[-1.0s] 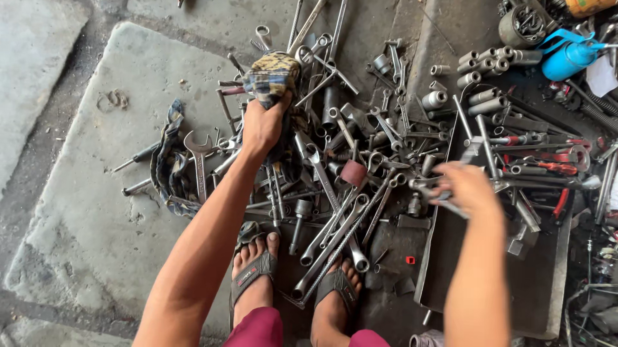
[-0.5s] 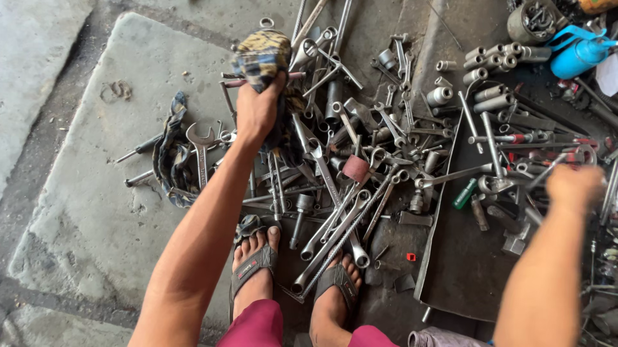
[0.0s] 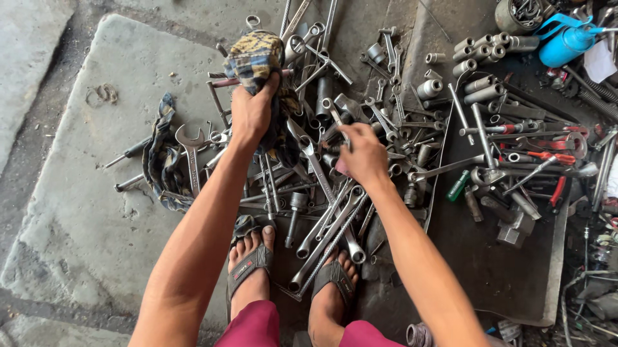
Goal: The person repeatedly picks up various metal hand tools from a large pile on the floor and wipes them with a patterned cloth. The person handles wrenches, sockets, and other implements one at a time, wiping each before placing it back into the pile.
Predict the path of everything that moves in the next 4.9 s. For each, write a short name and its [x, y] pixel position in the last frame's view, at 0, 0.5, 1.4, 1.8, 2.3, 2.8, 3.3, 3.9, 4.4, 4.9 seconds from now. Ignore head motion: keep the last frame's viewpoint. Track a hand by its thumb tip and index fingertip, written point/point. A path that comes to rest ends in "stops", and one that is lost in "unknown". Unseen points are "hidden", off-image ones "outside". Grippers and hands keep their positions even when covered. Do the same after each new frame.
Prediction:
patterned cloth: [257, 66] [253, 64] [318, 80] [289, 85] [291, 103] [361, 121] [309, 82] [339, 117] [295, 114] [311, 122]
short sledge hammer: [346, 118] [355, 102] [324, 128] [316, 112] [313, 129] [238, 144] [298, 154] [294, 178] [308, 122] [310, 123]
left hand: [275, 74]/[279, 76] [273, 79]/[274, 85] [324, 87]/[309, 66] [297, 68]/[307, 76] [291, 81]/[304, 84] [320, 136]/[316, 125] [295, 83]/[314, 82] [326, 122]/[343, 111] [287, 95]/[323, 100] [331, 154]/[329, 130]
right hand: [342, 150]/[340, 131] [372, 105]/[375, 93] [321, 140]/[323, 141] [324, 149]/[340, 143] [325, 163]/[333, 161] [268, 180]/[273, 178] [340, 168]/[330, 177] [331, 207]/[331, 207] [319, 155]/[322, 154] [353, 130]/[354, 121]

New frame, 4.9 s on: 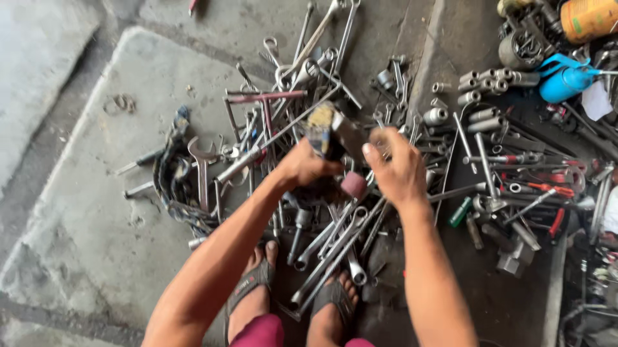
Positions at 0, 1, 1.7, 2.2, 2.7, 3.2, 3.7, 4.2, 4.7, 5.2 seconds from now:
patterned cloth: [322, 137] [349, 165] [289, 148] [290, 143] [299, 107] [304, 103] [298, 103] [292, 101] [294, 104] [297, 108]
short sledge hammer: [348, 140] [399, 158] [512, 243] [560, 248] [548, 261] stops
pink grinding stone: [353, 184] [353, 184] [353, 184] [353, 184] [353, 184] [353, 184] [353, 184] [353, 184] [353, 184] [345, 117]
bunch of long ring spanners: [332, 245] [332, 245] [332, 245] [332, 245] [332, 245] [332, 245] [332, 245] [332, 245] [332, 245] [345, 185]
small combination spanner: hidden hidden hidden hidden hidden hidden hidden [362, 134] [384, 77] [384, 77]
left hand: [339, 168]/[338, 146] [364, 198]/[338, 162] [312, 139]/[294, 148] [313, 126]/[291, 142] [296, 96]/[298, 110] [298, 92]/[305, 104] [290, 93]/[297, 104] [286, 91]/[291, 102] [281, 97]/[290, 108] [288, 99]/[293, 112]
right hand: [363, 147]/[363, 138] [370, 157]/[379, 151] [536, 245]/[521, 236] [566, 252]/[556, 262] [401, 155]/[401, 148] [335, 150]/[347, 149] [341, 138]/[343, 138] [347, 141]/[353, 134] [350, 214]/[382, 211] [345, 139]/[368, 126]

